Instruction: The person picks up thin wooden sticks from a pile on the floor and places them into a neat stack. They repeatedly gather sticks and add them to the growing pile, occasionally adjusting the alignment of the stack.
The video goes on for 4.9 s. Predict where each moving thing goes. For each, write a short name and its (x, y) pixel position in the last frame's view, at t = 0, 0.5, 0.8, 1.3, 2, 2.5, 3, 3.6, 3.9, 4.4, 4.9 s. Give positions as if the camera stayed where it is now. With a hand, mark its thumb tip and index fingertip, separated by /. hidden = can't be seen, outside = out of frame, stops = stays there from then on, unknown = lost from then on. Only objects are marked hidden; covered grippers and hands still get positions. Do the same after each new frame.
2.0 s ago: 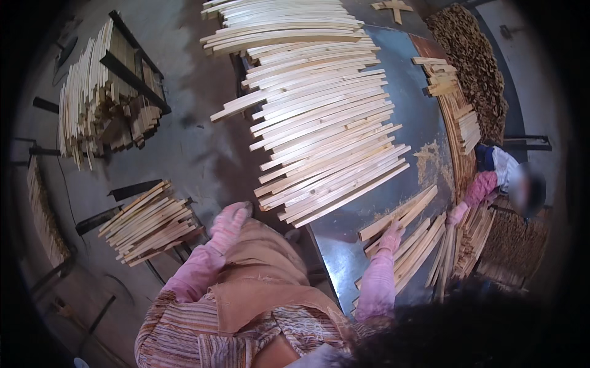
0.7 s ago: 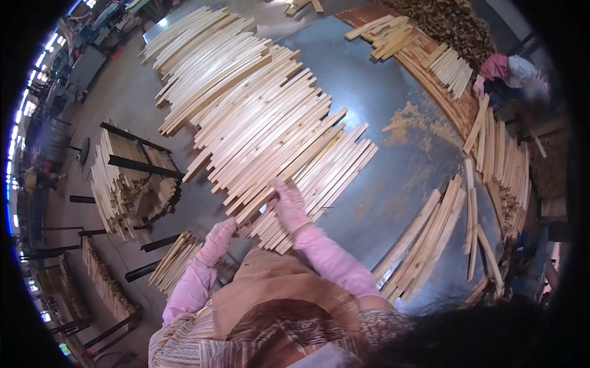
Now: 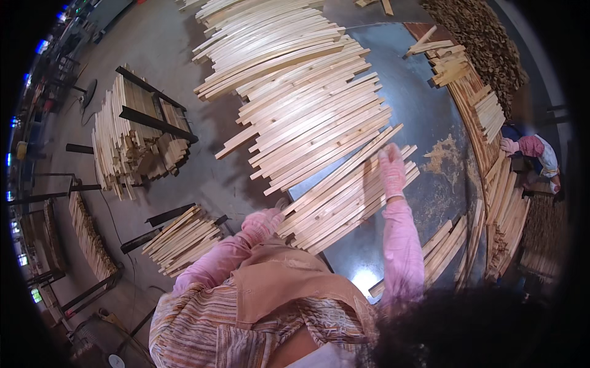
pale wooden stick: (336, 175) (331, 172) (337, 173) (352, 157) (298, 120) (303, 101) (291, 73) (286, 70) stops
pale wooden stick: hidden hidden hidden hidden (243, 138) (290, 123) (276, 87) hidden hidden hidden hidden
tan wooden stick: hidden hidden (343, 170) (343, 170) (343, 170) (343, 170) (343, 170) (337, 174) (343, 172) (355, 152) (327, 110)
left hand: (281, 215)/(275, 211) (284, 193)/(285, 198) (261, 183)/(257, 182) (256, 163)/(258, 168) (145, 82)/(160, 70) (293, 123)/(295, 108) (280, 92)/(284, 72) (273, 89)/(286, 78) (269, 92)/(276, 72) (256, 93)/(251, 79) (270, 95)/(264, 83)
right hand: (380, 149)/(392, 142) (352, 155)/(367, 151) (329, 166)/(327, 167) (329, 175)/(337, 164) (294, 174)/(304, 121) (293, 167)/(309, 142) (361, 175)/(369, 166) (389, 127)/(399, 122) (398, 127)/(406, 124) (366, 137)/(365, 137) (307, 117)/(305, 113)

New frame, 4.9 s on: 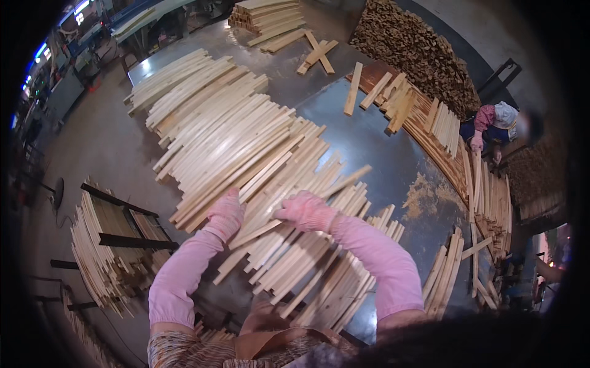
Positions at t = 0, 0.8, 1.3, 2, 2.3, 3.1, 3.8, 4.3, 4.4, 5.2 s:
tan wooden stick: (302, 206) (252, 182) hidden hidden hidden hidden hidden hidden hidden hidden
flat wooden slat: hidden (257, 181) (293, 165) outside hidden hidden hidden hidden hidden hidden
yellowish wooden stick: hidden hidden hidden hidden hidden (324, 250) (324, 250) (321, 223) (297, 217) (263, 191)
wide batch of wooden sticks: (309, 239) (309, 239) (309, 239) (309, 239) (309, 239) (312, 246) (317, 243) (322, 239) (318, 237) (296, 217)
left hand: (242, 203)/(232, 191) (243, 210)/(234, 184) (290, 185)/(287, 179) (383, 350)/(381, 343) (381, 354)/(378, 344) (264, 302)/(256, 287) (306, 282)/(299, 261) (304, 258)/(296, 247) (288, 240)/(280, 230) (260, 219)/(251, 196)
right hand: (286, 221)/(282, 216) (288, 137)/(299, 134) (290, 236)/(295, 218) outside outside (330, 277)/(344, 268) (354, 208)/(361, 196) (380, 227)/(384, 221) (359, 253)/(371, 244) (351, 255)/(367, 253)

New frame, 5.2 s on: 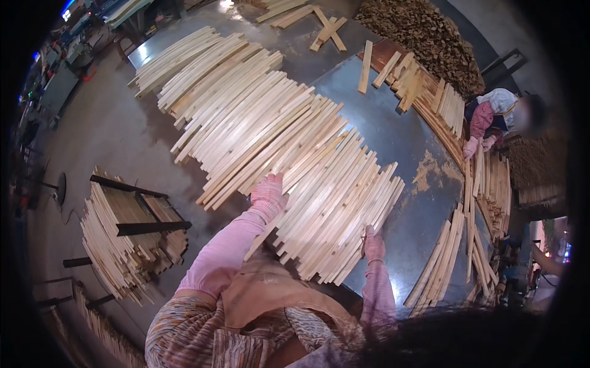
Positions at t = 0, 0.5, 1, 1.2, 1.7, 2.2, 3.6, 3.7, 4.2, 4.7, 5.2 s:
small bundle of wooden sticks: (267, 152) (260, 149) (233, 151) (145, 151) (88, 243) (89, 242) hidden hidden hidden hidden hidden
wide batch of wooden sticks: (327, 202) (327, 202) (327, 202) (327, 202) hidden hidden (283, 143) (281, 136) (270, 136) (274, 146) (300, 159)
left hand: (286, 194)/(278, 172) (273, 170)/(264, 145) (231, 157)/(223, 142) (147, 159)/(137, 148) (93, 250)/(90, 252) (110, 253)/(106, 264) (205, 154)/(197, 155) (201, 146)/(196, 151) (193, 130)/(178, 138) (215, 166)/(203, 161) (235, 187)/(229, 173)
right hand: (369, 227)/(382, 226) (285, 177)/(299, 172) (246, 163)/(263, 139) (158, 158)/(168, 132) (103, 241)/(103, 225) (97, 251)/(101, 246) (346, 183)/(354, 194) (344, 178)/(351, 186) (330, 182)/(331, 183) (327, 178)/(332, 180) (347, 174)/(352, 179)

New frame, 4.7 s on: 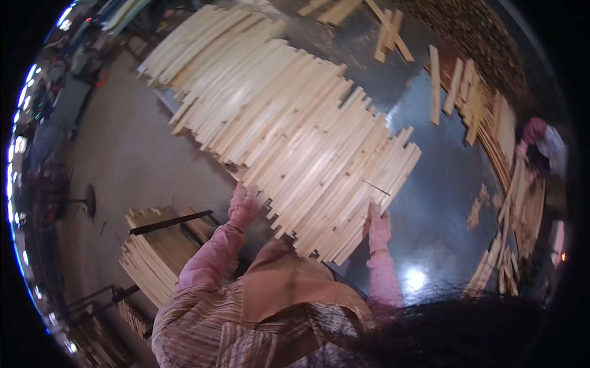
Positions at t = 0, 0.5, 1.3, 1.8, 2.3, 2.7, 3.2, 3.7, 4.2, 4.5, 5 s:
wide batch of wooden sticks: (323, 175) (351, 181) (382, 157) (372, 152) (327, 174) (318, 168) stops
long wooden stick: hidden hidden hidden hidden (350, 202) (342, 202) (366, 212) (344, 183) (290, 116) (286, 125) (286, 125)
tan wooden slat: hidden hidden hidden hidden hidden hidden hidden hidden (297, 118) (298, 115) (375, 156)
left hand: (258, 191)/(246, 182) (279, 213)/(273, 195) (324, 127)/(316, 105) (316, 105)/(322, 91) (278, 136)/(288, 129) (315, 229)/(324, 213) (355, 256)/(352, 232) (319, 226)/(321, 218) (276, 160)/(265, 140) (273, 156)/(268, 144) (336, 209)/(331, 201)
right hand: (376, 208)/(381, 207) (398, 205)/(402, 206) (424, 182)/(442, 172) (454, 202)/(444, 176) (356, 225)/(370, 218) (351, 216)/(368, 214) (369, 223)/(375, 216) (344, 216)/(356, 207) (334, 91)/(342, 83) (324, 84)/(337, 78) (381, 153)/(369, 146)

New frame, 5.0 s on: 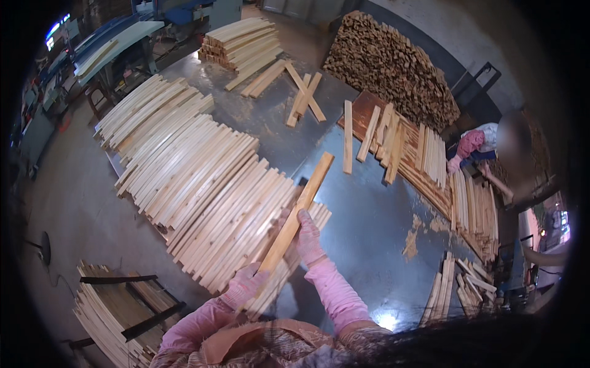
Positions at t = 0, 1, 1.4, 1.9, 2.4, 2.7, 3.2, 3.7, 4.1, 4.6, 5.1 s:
tan wooden slat: (295, 216) (262, 249) (259, 242) (285, 232) (311, 221) (402, 290) (382, 303) stops
thin brownish wooden stick: hidden (240, 300) (142, 364) outside outside hidden hidden hidden hidden hidden hidden
tan wooden stick: hidden hidden hidden hidden hidden hidden (273, 243) (280, 253) (285, 255) (270, 246) (268, 236)
tan wooden stick: hidden hidden hidden hidden hidden hidden (264, 234) (272, 248) (260, 241) (245, 233) (247, 226)
left hand: (267, 271)/(262, 264) (237, 302)/(228, 285) outside outside outside (235, 357)/(233, 351) (238, 294)/(231, 281) (242, 298)/(235, 289) (217, 290)/(219, 283) (223, 292)/(225, 280) (244, 285)/(238, 259)
right hand: (300, 212)/(289, 208) (291, 304)/(283, 290) (255, 239)/(260, 220) (249, 221)/(253, 203) (301, 255)/(320, 239) (381, 311)/(387, 305) (379, 334)/(387, 327) (291, 280)/(298, 270) (277, 252)/(306, 238) (260, 249)/(283, 239) (276, 260)/(291, 244)

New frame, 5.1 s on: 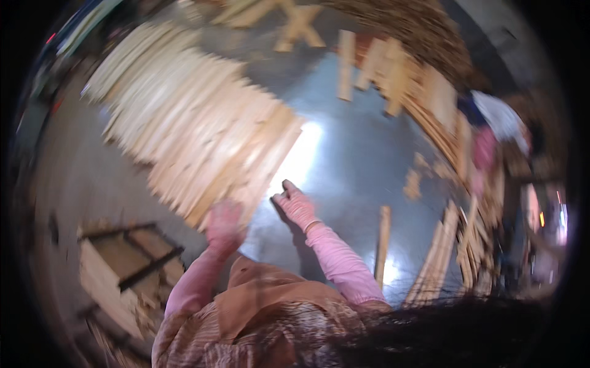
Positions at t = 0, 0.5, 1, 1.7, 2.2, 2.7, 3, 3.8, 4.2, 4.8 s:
tan wooden slat: (383, 247) (365, 252) (423, 348) (405, 363) hidden hidden hidden hidden hidden hidden
handful of wooden slats: hidden (421, 265) (421, 265) (417, 265) (408, 268) (394, 250) (373, 246) (392, 258) (378, 249) (360, 230)
loose pile of wooden slats: (435, 253) (435, 253) (435, 253) (435, 253) (436, 262) (425, 255) (425, 255) (468, 277) stops
left hand: (246, 229)/(237, 203) (285, 229)/(287, 202) (398, 282)/(408, 265) (396, 274)/(409, 260) (392, 277)/(392, 268) (391, 267)/(383, 257) (364, 254)/(356, 255) (375, 253)/(379, 255) (367, 259)/(356, 240) (333, 265)/(328, 244)
right hand: (276, 199)/(291, 181) (361, 297)/(371, 290) (411, 348)/(408, 349) (406, 357)/(404, 365) (427, 280)/(437, 276) (402, 282)/(408, 273) (404, 272)/(412, 262) (371, 286)/(368, 281) (409, 283)/(420, 274) (413, 285)/(420, 273)

